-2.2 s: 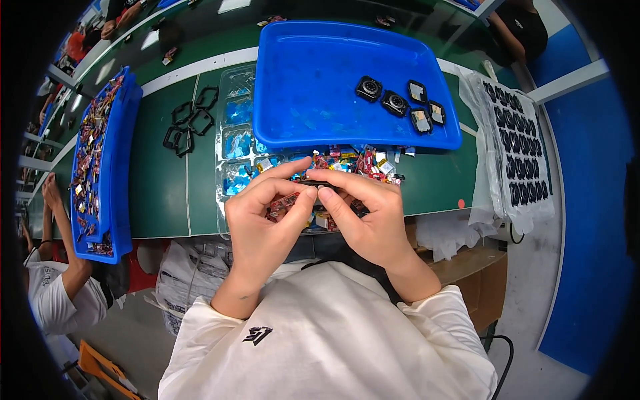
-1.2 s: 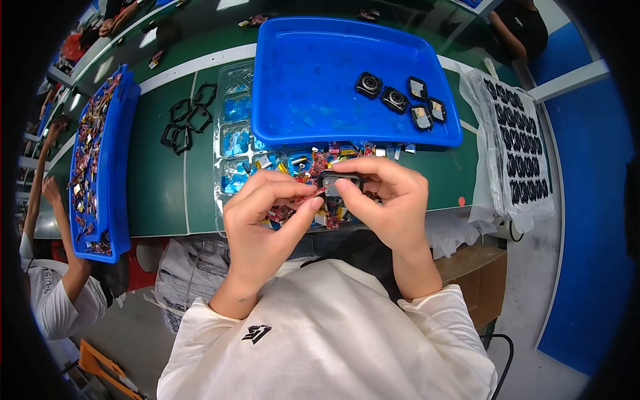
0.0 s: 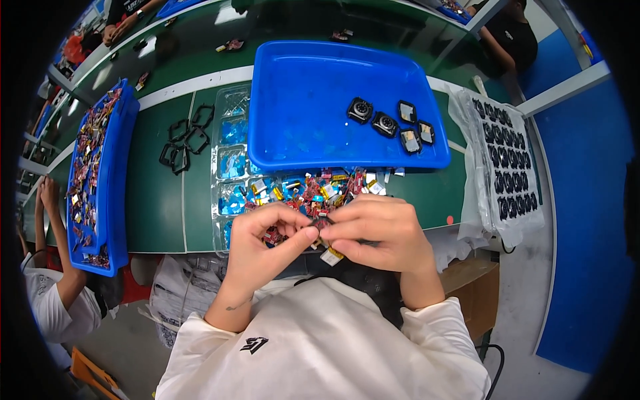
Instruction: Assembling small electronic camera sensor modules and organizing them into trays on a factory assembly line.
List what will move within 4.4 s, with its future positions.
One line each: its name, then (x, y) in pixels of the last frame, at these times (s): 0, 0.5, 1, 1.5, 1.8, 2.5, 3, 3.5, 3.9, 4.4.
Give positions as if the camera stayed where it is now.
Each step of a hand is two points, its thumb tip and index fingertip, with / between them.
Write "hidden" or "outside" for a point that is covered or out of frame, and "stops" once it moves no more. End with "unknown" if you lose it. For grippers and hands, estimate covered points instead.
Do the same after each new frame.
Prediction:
black square housing: (324, 223) (405, 67) (396, 56) (386, 46) stops
red circuit board with battery: (322, 238) (396, 67) (389, 55) (381, 43) stops
red circuit board with battery: hidden hidden hidden hidden hidden (300, 191) (293, 193) (311, 162) (310, 171) (313, 170)
left hand: (313, 231)/(307, 225) (274, 205)/(275, 187) (261, 200)/(262, 194) (289, 207)/(288, 195) (293, 201)/(290, 190) (278, 210)/(277, 197) (276, 206)/(258, 175) (253, 251)/(250, 246) (319, 268)/(318, 263) (287, 260)/(285, 248)
right hand: (337, 237)/(334, 226) (418, 68)/(409, 63) (424, 49)/(433, 53) (395, 99)/(390, 88) (318, 207)/(311, 181) (306, 197)/(298, 180) (308, 201)/(311, 196) (319, 172)/(322, 168) (328, 173)/(330, 163) (390, 246)/(392, 255)

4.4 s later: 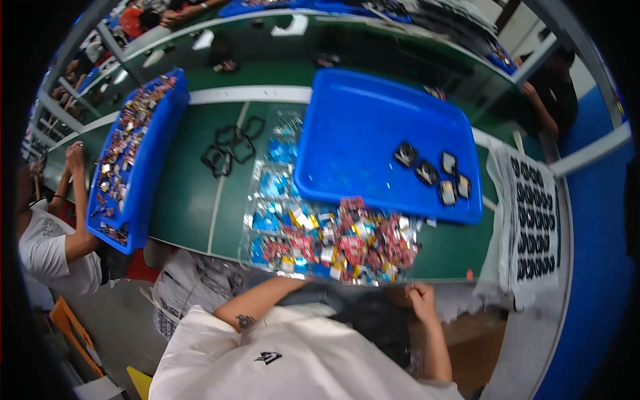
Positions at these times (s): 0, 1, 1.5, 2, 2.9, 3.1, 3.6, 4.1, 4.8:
red circuit board with battery: hidden hidden hidden hidden (407, 287) (375, 277) (351, 272) (357, 278) (349, 280)
left hand: (304, 280)/(304, 268) (266, 309)/(263, 308) (283, 299)/(283, 297) (280, 294)/(281, 290) (342, 330)/(360, 318) (338, 295)/(340, 269) (351, 280)/(345, 269) (356, 286)/(338, 266) (341, 281)/(348, 272)
right hand: (407, 286)/(407, 295) (339, 241)/(337, 244) (342, 245)/(341, 245) (346, 241)/(346, 238) (438, 289)/(433, 273) (386, 295)/(402, 269) (357, 272)/(358, 266) (366, 278)/(369, 271) (347, 308)/(364, 285)

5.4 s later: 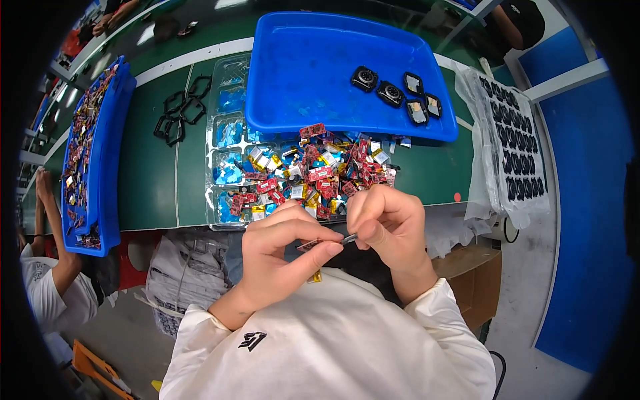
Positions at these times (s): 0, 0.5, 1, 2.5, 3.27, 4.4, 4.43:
red circuit board with battery: (312, 245) (298, 232) (285, 237) (276, 202) (319, 187) (334, 6) (344, 3)
black square housing: (364, 79) (364, 79) (369, 79) (320, 171) (339, 178) (349, 7) (357, 3)
left hand: (335, 246)/(335, 235) (323, 237)/(320, 231) (322, 227)/(321, 223) (319, 186)/(315, 176) (312, 199)/(310, 190) (278, 179)/(273, 164) (279, 179)/(275, 163)
right hand: (358, 228)/(360, 230) (344, 194)/(343, 185) (366, 86)/(365, 54) (332, 177)/(336, 158) (337, 185)/(353, 171) (367, 23)/(363, 16) (368, 9)/(365, 3)

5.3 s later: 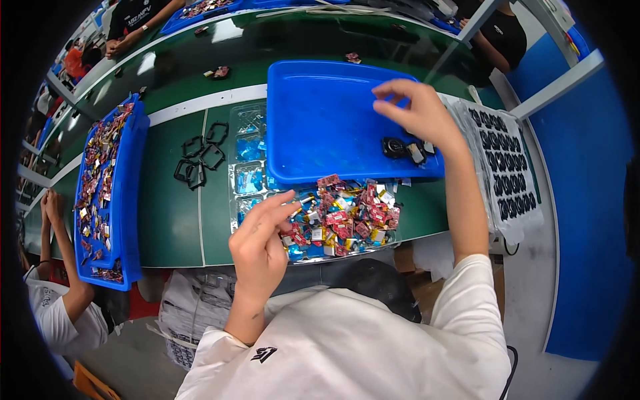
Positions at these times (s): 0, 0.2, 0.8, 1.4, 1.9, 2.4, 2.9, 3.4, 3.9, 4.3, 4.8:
red circuit board with battery: (328, 181) (328, 181) (334, 201) (318, 242) (328, 240) (319, 249) (317, 250) (305, 252) (308, 251) (311, 240) (305, 241)
black square housing: (394, 148) (396, 149) (399, 151) (399, 151) (399, 151) (399, 151) (399, 151) (399, 151) (398, 143) (353, 216) (340, 230)
left hand: (271, 227)/(294, 207) (280, 223)/(301, 207) (307, 222)/(304, 211) (314, 245)/(301, 242) (332, 245)/(327, 240) (332, 247)/(331, 240) (331, 246)/(329, 244) (323, 250)/(321, 248) (327, 248)/(327, 245) (332, 230)/(331, 230) (327, 225)/(327, 227)
right hand: (380, 108)/(378, 92) (398, 148)/(397, 128) (347, 205)/(344, 197) (347, 231)/(338, 221) (346, 237)/(342, 228) (350, 243)/(350, 233) (347, 245)/(349, 246) (375, 187)/(388, 184) (398, 151)/(397, 123) (359, 232)/(355, 181) (345, 247)/(342, 203)

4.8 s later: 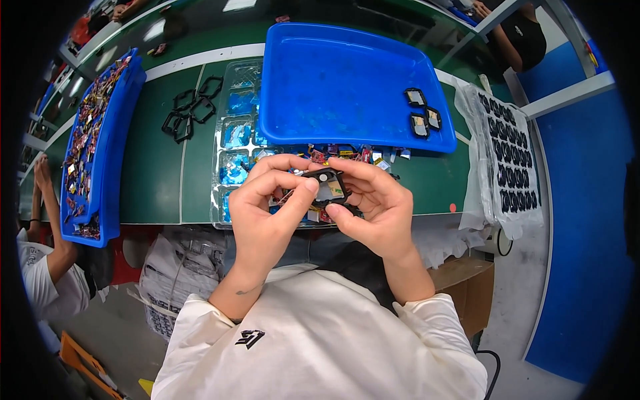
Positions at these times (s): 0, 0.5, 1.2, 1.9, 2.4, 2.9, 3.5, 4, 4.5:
red circuit board with battery: (285, 198) (297, 198) (343, 192) (333, 180) (335, 241) (362, 6) (348, 11) stops
black square housing: (325, 187) (331, 185) (357, 179) (346, 176) (343, 225) (372, 9) (353, 14) stops
red circuit board with battery: hidden hidden hidden hidden hidden hidden hidden (309, 158) (320, 208)
left hand: (312, 184)/(311, 186) (320, 185)/(317, 186) (326, 208)/(322, 194) (322, 194)/(311, 188) (330, 241)/(333, 228) (307, 204)/(313, 187) (290, 174)/(286, 164) (296, 177)/(295, 167) (306, 194)/(310, 177)
right hand: (329, 211)/(331, 161) (334, 194)/(338, 166) (347, 181)/(368, 171) (340, 189)/(362, 189) (352, 248)/(348, 240) (379, 11)/(378, 15) (362, 49)/(362, 46) (318, 163)/(327, 157) (331, 210)/(329, 177)

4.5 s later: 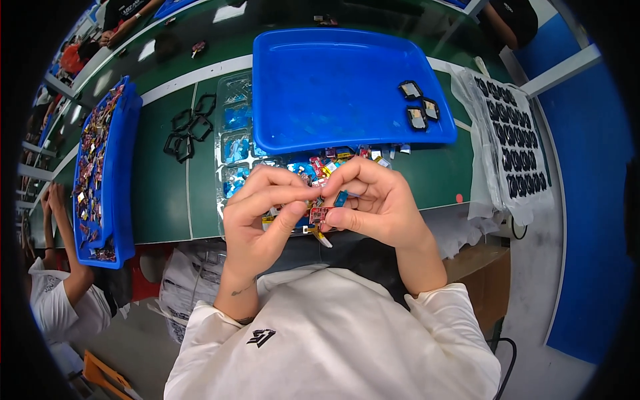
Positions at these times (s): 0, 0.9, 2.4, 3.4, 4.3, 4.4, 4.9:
black square housing: (416, 118) (416, 118) (416, 118) (416, 118) (364, 160) (353, 171) (333, 191)
red circuit board with battery: (320, 214) (316, 215) (320, 225) (305, 217) (303, 208) (303, 209) (291, 203)
left hand: (305, 202)/(307, 185) (335, 221)/(327, 206) (330, 228)/(326, 225) (318, 220)/(316, 217) (332, 209)/(329, 206) (333, 208)/(331, 204) (320, 193)/(318, 191)
right hand: (330, 215)/(326, 183) (345, 198)/(349, 197) (335, 214)/(335, 221) (394, 142)/(389, 132) (373, 153)/(371, 128) (364, 164)/(359, 139) (339, 199)/(334, 173)

